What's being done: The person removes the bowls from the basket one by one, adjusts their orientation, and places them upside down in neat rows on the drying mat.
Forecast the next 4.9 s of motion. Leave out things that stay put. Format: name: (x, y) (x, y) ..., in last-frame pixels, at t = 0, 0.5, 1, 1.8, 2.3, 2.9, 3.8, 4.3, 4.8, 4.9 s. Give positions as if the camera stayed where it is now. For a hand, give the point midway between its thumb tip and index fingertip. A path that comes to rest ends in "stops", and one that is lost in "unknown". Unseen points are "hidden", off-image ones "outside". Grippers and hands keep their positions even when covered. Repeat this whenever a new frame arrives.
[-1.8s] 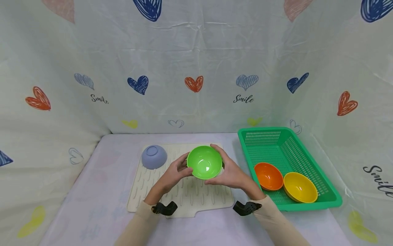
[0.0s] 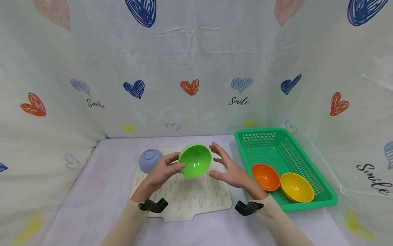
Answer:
green plastic bowl: (195, 161) (196, 161) (200, 164) (200, 165) (200, 165) (197, 165) (190, 163) (186, 160) (181, 158) (181, 159)
left hand: (184, 162) (188, 167) (191, 170) (192, 172) (192, 172) (186, 168) (184, 166) (179, 162) (175, 161) (174, 161)
right hand: (207, 157) (211, 153) (207, 158) (198, 164) (198, 164) (196, 166) (192, 164) (187, 160) (183, 159) (182, 159)

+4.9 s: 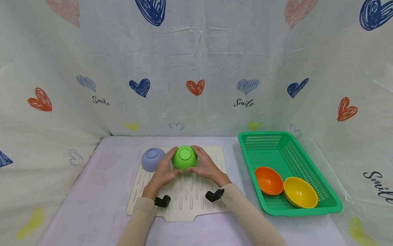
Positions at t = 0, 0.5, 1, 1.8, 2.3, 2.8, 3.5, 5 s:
left hand: (177, 160) (175, 159) (176, 159) (175, 161) (175, 161) (176, 161) (181, 166) (174, 183)
right hand: (185, 159) (185, 157) (185, 157) (184, 159) (186, 160) (189, 158) (227, 161) (270, 177)

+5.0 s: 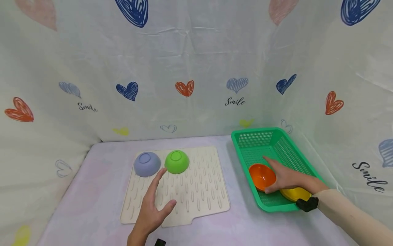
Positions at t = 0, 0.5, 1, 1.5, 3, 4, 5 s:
orange plastic bowl: (262, 177) (261, 177) (262, 177) (263, 174) (233, 162) (208, 174) (204, 175)
left hand: (167, 187) (168, 185) (178, 187) (178, 187) (205, 169) (199, 170) (195, 176)
right hand: (264, 174) (261, 179) (265, 180) (266, 177) (234, 165) (209, 176) (204, 177)

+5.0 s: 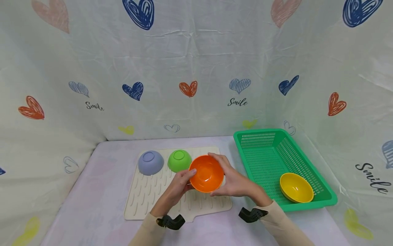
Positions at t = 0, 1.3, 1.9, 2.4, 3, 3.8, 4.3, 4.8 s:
orange plastic bowl: (206, 174) (201, 173) (202, 175) (204, 174) (203, 175) (202, 171) (205, 166) (205, 163)
left hand: (198, 174) (197, 180) (199, 182) (200, 179) (196, 176) (198, 172) (200, 168) (199, 165)
right hand: (206, 175) (214, 161) (205, 170) (203, 173) (202, 175) (205, 170) (207, 166) (206, 162)

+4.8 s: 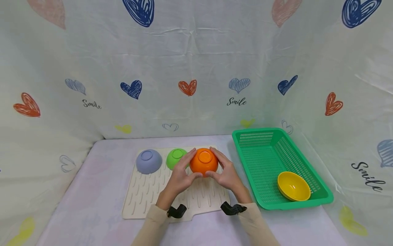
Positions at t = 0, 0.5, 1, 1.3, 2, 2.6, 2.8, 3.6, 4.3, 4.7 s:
left hand: (198, 164) (200, 162) (200, 159) (200, 158) (200, 158) (199, 158) (199, 158) (199, 159) (191, 165) (189, 173)
right hand: (205, 161) (209, 158) (209, 157) (209, 156) (208, 156) (207, 156) (207, 156) (208, 156) (206, 164) (209, 176)

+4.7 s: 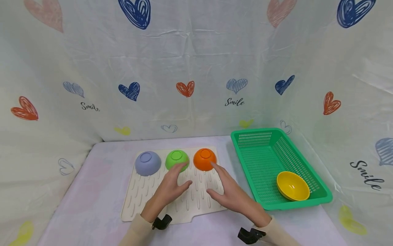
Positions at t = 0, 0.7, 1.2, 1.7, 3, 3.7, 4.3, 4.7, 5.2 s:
yellow plastic bowl: (293, 186) (293, 186) (293, 186) (293, 186) (289, 188) (275, 175) (268, 172) (264, 168) (263, 161)
left hand: (188, 174) (195, 194) (198, 201) (194, 200) (191, 198) (191, 197) (179, 189) (182, 184) (199, 176)
right hand: (207, 177) (241, 183) (261, 169) (272, 164) (275, 177) (264, 169) (270, 173) (267, 172) (266, 163)

